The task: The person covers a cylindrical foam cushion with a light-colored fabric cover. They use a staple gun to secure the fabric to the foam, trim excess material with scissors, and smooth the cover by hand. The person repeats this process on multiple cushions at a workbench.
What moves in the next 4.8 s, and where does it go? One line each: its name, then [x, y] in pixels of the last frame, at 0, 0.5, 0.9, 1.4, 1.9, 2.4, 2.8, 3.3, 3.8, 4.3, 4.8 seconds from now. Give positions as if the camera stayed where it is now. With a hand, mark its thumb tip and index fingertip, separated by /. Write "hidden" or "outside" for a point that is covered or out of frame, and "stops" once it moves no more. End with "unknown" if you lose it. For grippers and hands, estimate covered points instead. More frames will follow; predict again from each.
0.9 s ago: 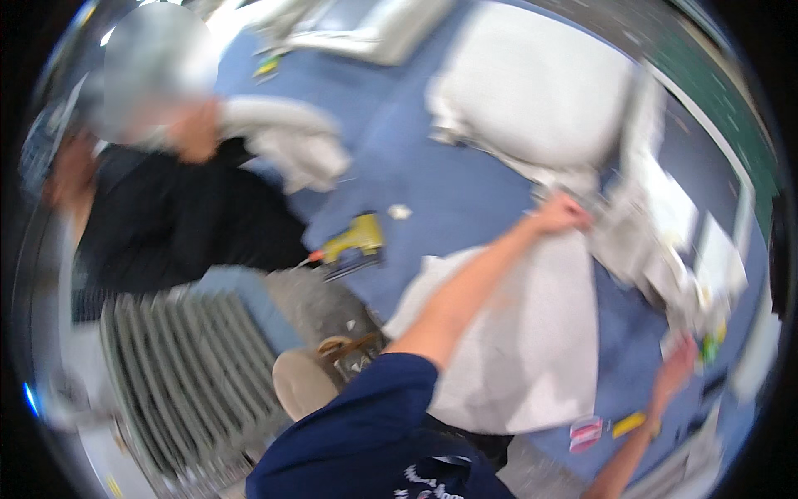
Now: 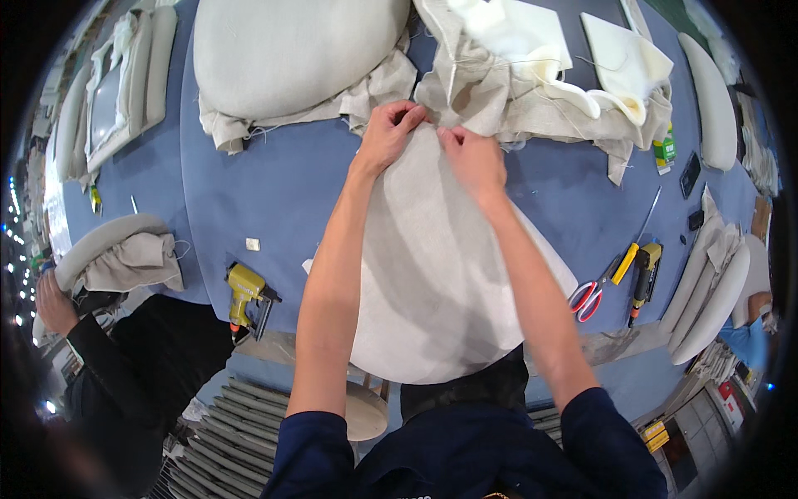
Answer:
light beige upholstered seat cushion: [436, 264] [438, 263] [429, 264] [432, 265] [422, 251] [424, 253] [423, 250] [428, 243] [413, 227] [398, 259] [404, 272]
left hand: [421, 112]/[424, 122] [422, 108]/[426, 116] [416, 108]/[419, 117] [418, 109]/[422, 119] [426, 250]/[407, 209] [478, 301]/[497, 272] [484, 292]/[499, 261] [481, 201]/[480, 169] [326, 223]/[304, 230] [295, 330]/[300, 322] [423, 476]/[379, 481]
right hand: [440, 137]/[450, 143] [440, 133]/[453, 139] [439, 133]/[445, 143] [438, 130]/[455, 143] [513, 167]/[507, 181] [584, 288]/[575, 298] [587, 260]/[582, 265] [598, 313]/[595, 317] [584, 283]/[584, 267] [541, 267]/[520, 271] [552, 243]/[505, 242]

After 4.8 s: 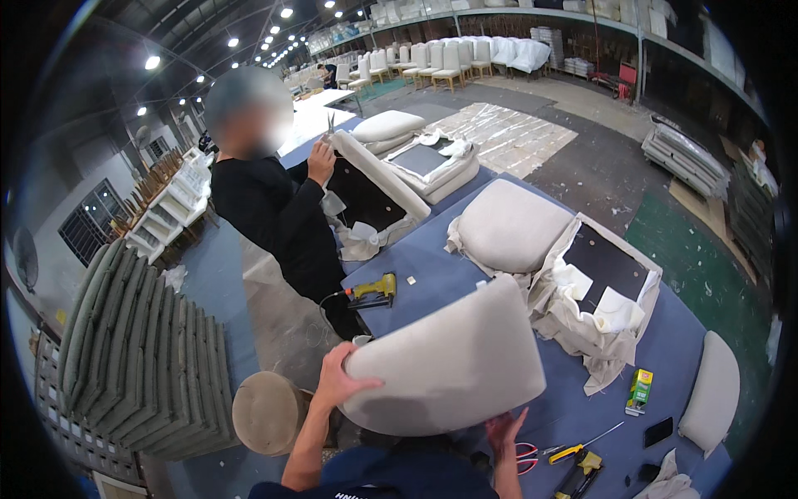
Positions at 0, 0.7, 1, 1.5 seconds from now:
light beige upholstered seat cushion: [446, 362] [479, 380] [556, 286] [609, 274]
left hand: [381, 380]/[364, 355] [407, 394]/[410, 375] [471, 331]/[473, 311] [450, 376]/[453, 365]
right hand: [528, 406]/[502, 399] [569, 392]/[564, 381] [632, 368]/[628, 358] [532, 479]/[527, 478]

